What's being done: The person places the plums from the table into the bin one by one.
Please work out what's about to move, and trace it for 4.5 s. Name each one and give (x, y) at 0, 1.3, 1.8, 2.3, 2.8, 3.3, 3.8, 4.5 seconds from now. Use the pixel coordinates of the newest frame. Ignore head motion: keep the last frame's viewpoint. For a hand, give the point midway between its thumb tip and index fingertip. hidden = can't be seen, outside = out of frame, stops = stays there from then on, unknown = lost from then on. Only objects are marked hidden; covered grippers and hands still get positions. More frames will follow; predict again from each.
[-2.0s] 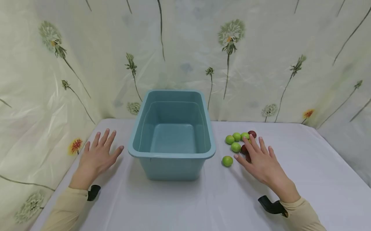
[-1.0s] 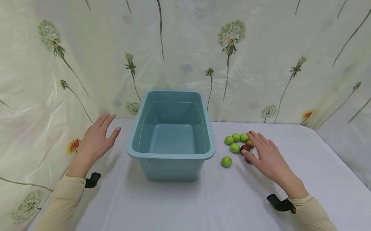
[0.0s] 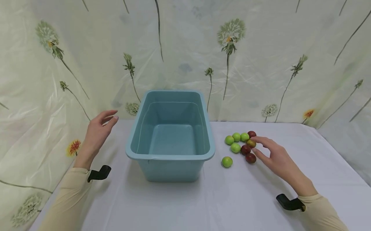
dark red plum: (251, 158) (251, 158) (250, 159) (250, 159) (250, 160) (250, 159) (247, 157) (240, 151)
left hand: (127, 114) (143, 108) (147, 109) stops
right hand: (257, 145) (255, 154) (255, 156) (254, 157) (255, 157) (254, 156) (252, 155) (246, 149)

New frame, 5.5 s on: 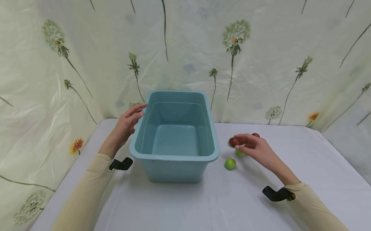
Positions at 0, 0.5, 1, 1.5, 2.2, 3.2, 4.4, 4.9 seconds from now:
dark red plum: (234, 142) (233, 135) (235, 126) (232, 116) (221, 105) (196, 100) (177, 112) (178, 114)
right hand: (240, 141) (238, 134) (239, 126) (237, 117) (228, 106) (204, 102) (185, 116) (185, 117)

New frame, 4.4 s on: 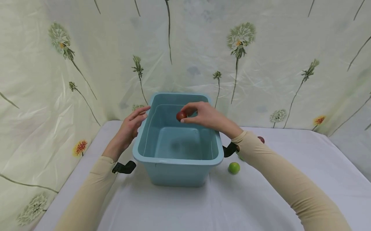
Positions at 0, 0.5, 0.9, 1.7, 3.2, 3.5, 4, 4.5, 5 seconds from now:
dark red plum: (181, 116) (183, 118) (162, 156) stops
right hand: (188, 118) (189, 119) (189, 117) (196, 111) (228, 108) (232, 110) (242, 114) (250, 117) (257, 121)

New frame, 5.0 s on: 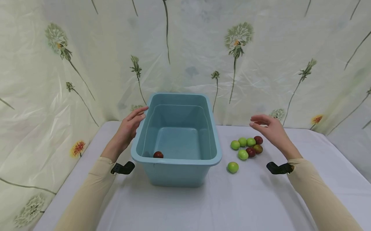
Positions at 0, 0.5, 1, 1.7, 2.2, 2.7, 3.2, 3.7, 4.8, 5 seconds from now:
dark red plum: (259, 140) (259, 140) (259, 140) (258, 139) (259, 139) (257, 136) (250, 133) (243, 132) (233, 129) (232, 127)
right hand: (255, 121) (261, 125) (263, 134) (262, 138) (262, 138) (261, 135) (255, 132) (249, 131) (239, 127) (238, 126)

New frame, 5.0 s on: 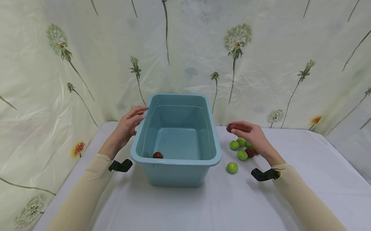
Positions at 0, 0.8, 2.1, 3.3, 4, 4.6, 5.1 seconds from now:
dark red plum: (231, 128) (230, 121) (221, 104) (195, 105) (184, 111) (183, 116) (185, 147)
right hand: (237, 126) (236, 120) (228, 104) (202, 105) (190, 112) (189, 118) (189, 116)

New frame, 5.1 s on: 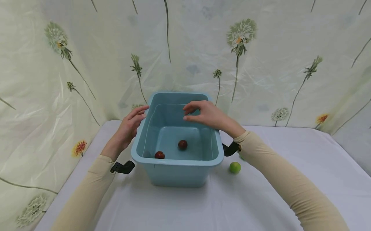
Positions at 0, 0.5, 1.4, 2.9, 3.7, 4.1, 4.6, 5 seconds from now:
right hand: (191, 115) (196, 111) (217, 104) (249, 122) (256, 133) (257, 138) (257, 142) (257, 141)

